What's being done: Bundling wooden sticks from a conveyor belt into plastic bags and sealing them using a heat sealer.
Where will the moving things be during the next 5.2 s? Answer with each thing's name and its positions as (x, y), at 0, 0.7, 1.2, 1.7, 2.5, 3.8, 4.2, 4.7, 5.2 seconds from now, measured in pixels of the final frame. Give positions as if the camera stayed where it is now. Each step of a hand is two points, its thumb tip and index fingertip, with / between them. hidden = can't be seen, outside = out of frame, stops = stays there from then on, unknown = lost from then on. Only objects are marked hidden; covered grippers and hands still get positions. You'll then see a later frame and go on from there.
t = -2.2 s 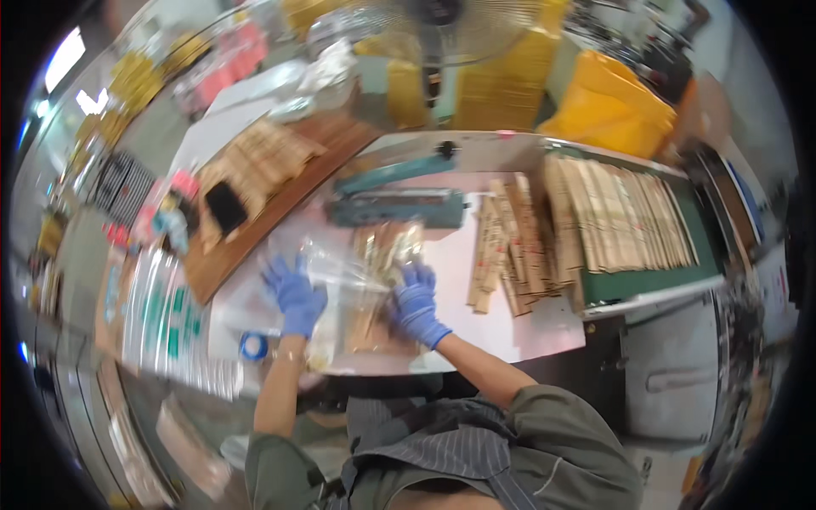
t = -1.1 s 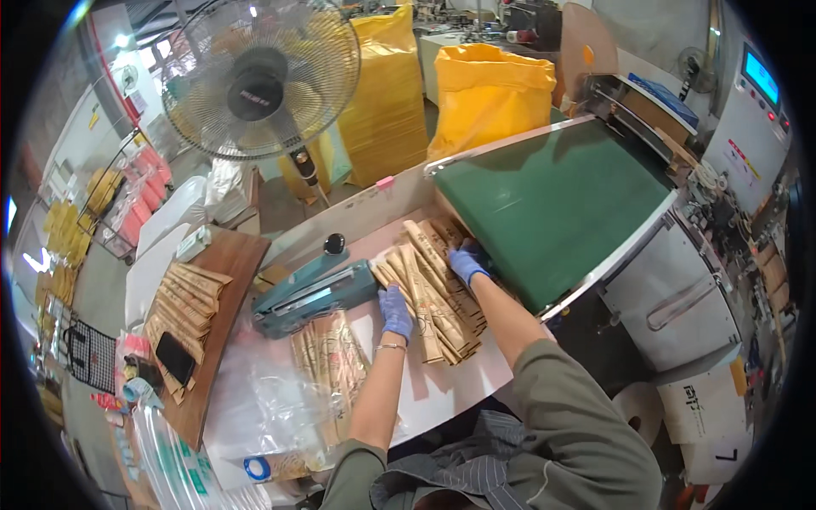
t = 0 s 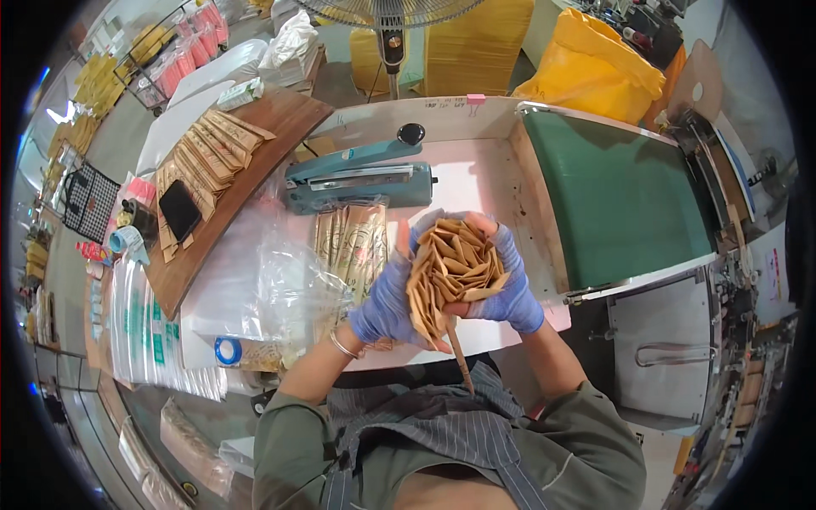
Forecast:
sealed clear pack of paper-wrapped sticks: (349, 261) (349, 261) (349, 261) (349, 261) (349, 261) hidden (394, 360) (182, 438) (272, 468)
bundle of paper-wrapped sticks: (454, 268) (413, 364) (373, 410) (440, 381) (437, 296) (353, 272) (404, 341) (177, 404) (264, 455)
small clear plastic bag: (291, 283) (291, 283) (290, 290) (421, 304) (440, 257) (356, 262) (406, 326) (163, 383) (258, 452)
large clear plastic bag with green print: (237, 455) (237, 455) (237, 455) (237, 455) (237, 455) (237, 455) (237, 455) (281, 486) (303, 477)
left hand: (452, 346)/(409, 213) (413, 326)/(429, 295) (294, 327)/(291, 301) (422, 367)/(448, 353) (373, 204)/(378, 210) (314, 240)/(320, 240) (398, 372)/(367, 336) (214, 438)/(215, 437) (270, 475)/(259, 468)
right hand: (451, 324)/(473, 214) (406, 306)/(396, 257) (317, 342)/(309, 337) (464, 318)/(438, 318) (502, 231)/(510, 211) (429, 153)/(426, 150) (435, 364)/(430, 338) (238, 450)/(210, 427) (287, 472)/(267, 451)

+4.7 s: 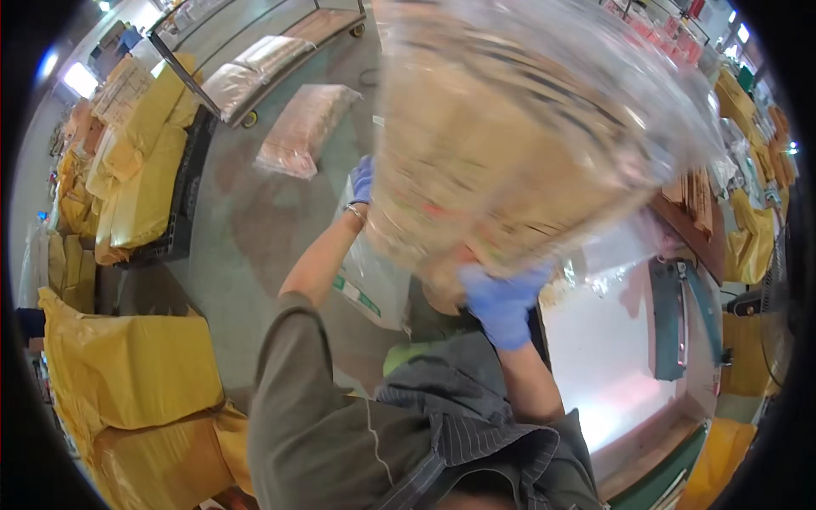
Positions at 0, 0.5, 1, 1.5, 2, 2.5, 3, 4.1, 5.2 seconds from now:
sealed clear pack of paper-wrapped sticks: (446, 153) (379, 252) (397, 290) (397, 315) (416, 304) (416, 304) (416, 304) hidden hidden
bundle of paper-wrapped sticks: (523, 166) (409, 246) (413, 283) (407, 308) (419, 297) stops
small clear plastic bag: (535, 140) (396, 234) (408, 281) (407, 307) (419, 297) stops
large clear plastic bag with green print: (370, 274) (387, 292) (393, 289) (405, 314) (397, 301) (412, 290) stops
bundle of paper-wrapped sticks: (655, 500) (655, 500) (655, 500) (655, 500) (655, 500) (655, 500) (655, 500) (663, 448) (689, 449)
small clear plastic bag: hidden hidden hidden hidden hidden (635, 266) (636, 293) (631, 280) (631, 280)
left hand: (398, 171)/(396, 171) (352, 237)/(355, 222) (334, 267)/(347, 237) (335, 289)/(349, 257) (525, 249)/(548, 234) (623, 305)/(616, 298) (636, 282)/(658, 268) (665, 407)/(659, 403) (686, 426)/(676, 433)
right hand: (475, 255)/(522, 226) (396, 284)/(420, 255) (418, 315)/(424, 283) (445, 352)/(460, 300) (430, 347)/(440, 315) (620, 324)/(617, 324) (619, 349)/(617, 351) (653, 463)/(661, 470) (641, 468)/(684, 450)

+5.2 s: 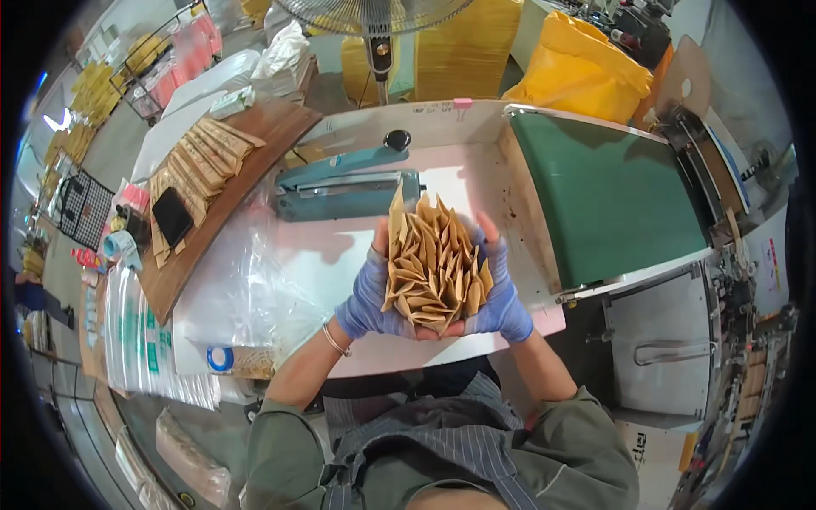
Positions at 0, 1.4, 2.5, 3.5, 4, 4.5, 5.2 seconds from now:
bundle of paper-wrapped sticks: (433, 268) (431, 348) (387, 280) (373, 255) (356, 277) (335, 313) (346, 290)
small clear plastic bag: (261, 287) (421, 322) (380, 249) (374, 250) (358, 269) (338, 303) (344, 281)
small clear plastic bag: hidden hidden hidden hidden (208, 309) (227, 325) (214, 299)
left hand: (398, 269)/(445, 236) (415, 410)/(442, 394) (404, 294)/(385, 253) (366, 334)/(363, 318) (228, 305)/(225, 304) (248, 292)/(244, 298) (198, 276)/(197, 281)
right hand: (455, 336)/(481, 212) (473, 361)/(464, 349) (380, 212)/(390, 197) (404, 132)/(404, 134) (363, 271)/(366, 245) (305, 286)/(305, 285) (297, 281)/(306, 286)

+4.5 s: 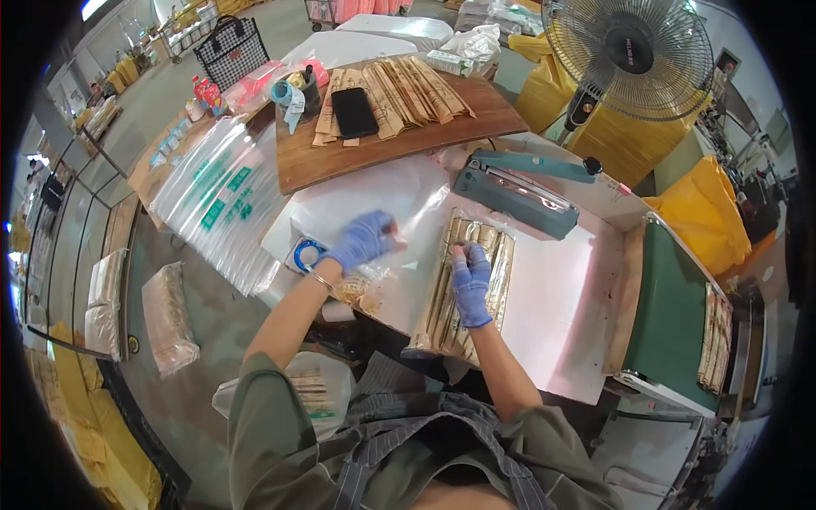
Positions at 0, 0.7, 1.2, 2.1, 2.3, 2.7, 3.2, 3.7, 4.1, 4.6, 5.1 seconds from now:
small clear plastic bag: (467, 280) (484, 268) stops
bundle of paper-wrapped sticks: (715, 338) (715, 338) (715, 338) (715, 338) (715, 338) (715, 338) (715, 338) (680, 308) (695, 307) (668, 290) (622, 275)
small clear plastic bag: (389, 236) (401, 207) (428, 200) (488, 206) (501, 208) (525, 211) stops
single paper-wrapped stick: hidden hidden hidden hidden hidden hidden hidden hidden (721, 350) (721, 350) (698, 307)
left hand: (398, 222)/(387, 224) (371, 178)/(362, 181) (400, 261)/(429, 231) (519, 287)/(530, 262) (513, 293)/(527, 271) (510, 295)/(527, 276) (524, 286)/(539, 266) (562, 285)/(576, 262) (579, 291)/(592, 272) (575, 279)/(577, 253) (582, 284)/(581, 254)
right hand: (455, 251)/(453, 249) (445, 242)/(446, 251) (442, 216)/(468, 186) (537, 372)/(558, 358) (538, 373)/(558, 360) (681, 289)/(684, 283) (705, 297)/(705, 300) (720, 356)/(721, 366) (710, 351)/(713, 352) (669, 313)/(671, 306) (692, 341)/(696, 336)

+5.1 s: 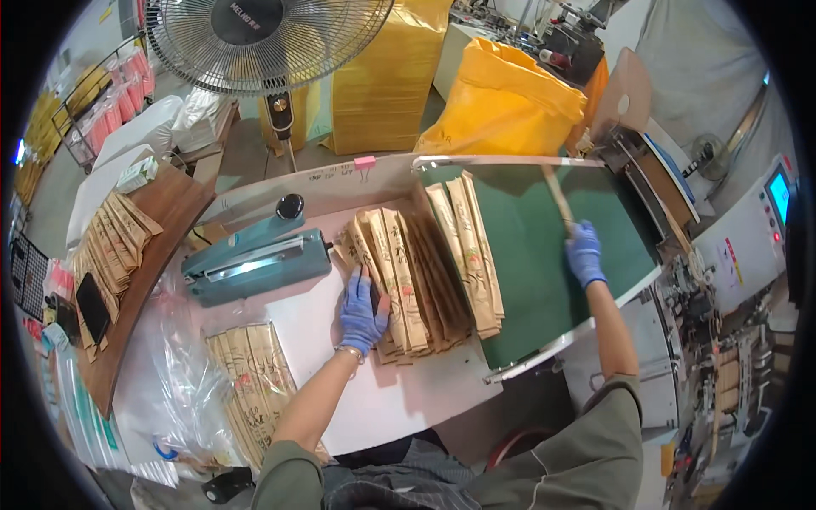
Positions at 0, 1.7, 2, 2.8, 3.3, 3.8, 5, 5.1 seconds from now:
bundle of paper-wrapped sticks: (408, 278) (308, 345) (285, 344) (317, 492) (315, 486) (345, 458) (348, 484) outside
small clear plastic bag: (189, 376) (189, 376) (189, 376) (189, 376) (178, 460) (329, 416) (329, 506) outside
left hand: (389, 296)/(366, 267) (312, 364)/(329, 301) (335, 382)/(277, 248) (284, 440)/(299, 421) (263, 472)/(262, 462) (343, 488)/(353, 474) (302, 494)/(295, 489) (278, 479)/(268, 470)
right hand: (577, 240)/(578, 232) (332, 395)/(336, 284) (340, 383)/(353, 250) (277, 419)/(264, 407) (254, 418)/(241, 399) (443, 454)/(437, 443) (417, 481)/(423, 481) (418, 461)/(427, 467)

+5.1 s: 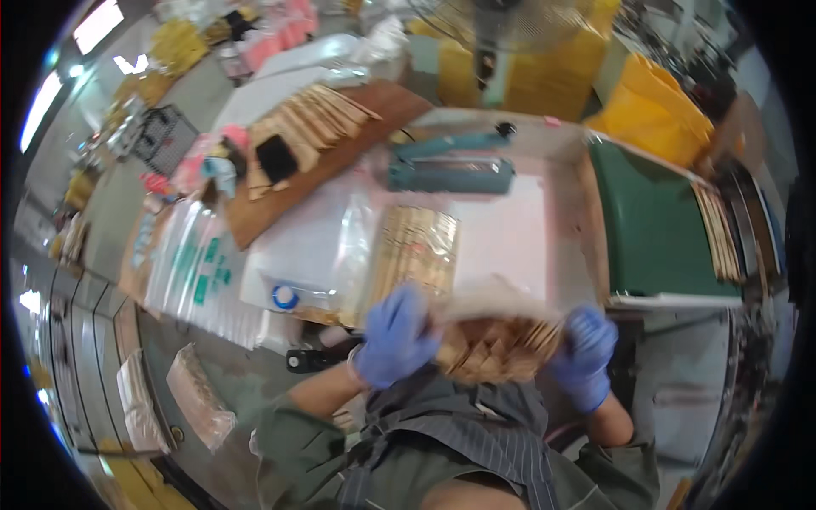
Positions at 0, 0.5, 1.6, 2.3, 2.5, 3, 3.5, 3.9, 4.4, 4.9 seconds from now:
large clear plastic bag with green print: (306, 420) (306, 420) (306, 420) (306, 420) (306, 420) (269, 454) (331, 385) (306, 423) (300, 427) (309, 440)
bundle of paper-wrapped sticks: (414, 261) (414, 261) (414, 261) (381, 261) (383, 305) (251, 400) (229, 439) (272, 422) (260, 432) (289, 426)
small clear plastic bag: (416, 256) (416, 256) (416, 256) (380, 259) (382, 300) (238, 392) (223, 444) (264, 425) (254, 435) (281, 429)
bundle of paper-wrapped sticks: (495, 342) (488, 263) (448, 231) (413, 268) (434, 324) (305, 356) (285, 451) (311, 432) (305, 448) (308, 436)
small clear plastic bag: (495, 331) (497, 240) (448, 225) (415, 257) (432, 312) (284, 331) (275, 464) (299, 436) (293, 456) (294, 439)
left hand: (435, 316)/(433, 302) (470, 195)/(466, 196) (435, 201)/(434, 204) (417, 235)/(405, 215) (424, 328)/(375, 299) (266, 421)/(267, 409) (284, 466)/(283, 458) (281, 441)/(287, 433) (259, 446)/(265, 439) (258, 441)/(262, 443)
right hand: (558, 327)/(565, 332) (555, 217)/(551, 201) (502, 134)/(500, 134) (440, 254)/(457, 245) (461, 355)/(457, 344) (353, 419)/(328, 393) (308, 436)/(282, 414) (340, 422)/(320, 403) (333, 440)/(313, 422) (335, 424)/(320, 408)

